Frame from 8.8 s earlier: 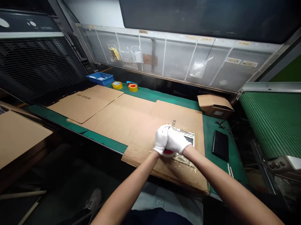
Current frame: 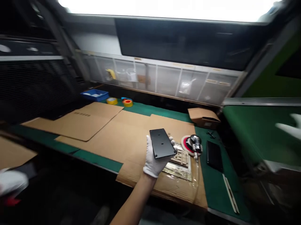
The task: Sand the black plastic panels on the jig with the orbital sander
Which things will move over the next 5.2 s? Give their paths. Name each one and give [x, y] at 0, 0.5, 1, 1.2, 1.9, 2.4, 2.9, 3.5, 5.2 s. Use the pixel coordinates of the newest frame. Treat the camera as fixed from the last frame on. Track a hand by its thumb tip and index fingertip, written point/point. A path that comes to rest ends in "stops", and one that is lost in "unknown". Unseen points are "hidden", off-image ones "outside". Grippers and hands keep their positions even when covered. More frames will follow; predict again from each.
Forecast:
black plastic panel: [162, 143] [131, 134] [129, 135] stops
black plastic panel: hidden hidden [201, 146] [175, 165] [174, 186] [174, 205] outside outside [177, 163]
utility knife: [230, 194] [230, 194] [229, 183] [228, 179] [214, 188] [203, 195] outside outside [227, 180]
left hand: [150, 135]/[168, 136] [123, 131]/[133, 130] unknown

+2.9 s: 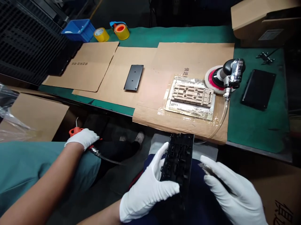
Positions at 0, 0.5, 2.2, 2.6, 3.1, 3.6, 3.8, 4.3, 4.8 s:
orbital sander with red and white pad: [226, 76] [226, 76] [226, 76] [226, 76] [220, 73] [197, 91] [185, 80] [170, 82] [168, 90]
black plastic panel: [178, 170] [178, 167] [183, 103] [181, 94] [193, 95] [193, 99] stops
utility knife: [214, 176] [206, 168] [269, 118] stops
left hand: [182, 187]/[172, 143] [182, 188]/[172, 143] [189, 108]/[186, 93] [167, 91]/[164, 79] [193, 99]/[193, 90] [175, 80]/[177, 73] [164, 81]/[164, 77] [149, 88]/[148, 79] [148, 88]/[147, 83]
right hand: [207, 177]/[204, 159] [204, 175]/[200, 157] [182, 125]/[183, 90] [188, 108]/[187, 84] [215, 68]/[231, 59] [196, 81]/[197, 75] [183, 75]/[184, 72] [169, 79]/[170, 77] [166, 86]/[167, 81]

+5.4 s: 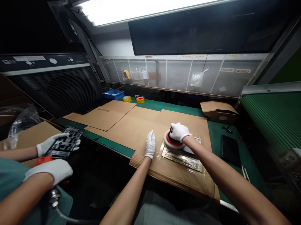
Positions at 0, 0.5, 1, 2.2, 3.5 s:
left hand: [154, 135]/[155, 131] [167, 124]/[170, 123] [141, 135]/[143, 133] [149, 136]/[151, 136] [150, 137]/[151, 136]

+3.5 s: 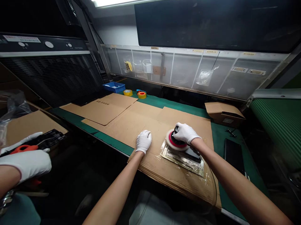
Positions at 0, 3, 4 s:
orbital sander with red and white pad: [177, 139] [201, 160] [186, 154]
left hand: [150, 134]/[151, 134] [209, 133]/[211, 137] [191, 144]/[195, 145]
right hand: [176, 134]/[176, 131] [198, 144]/[197, 138] [193, 156]/[188, 150]

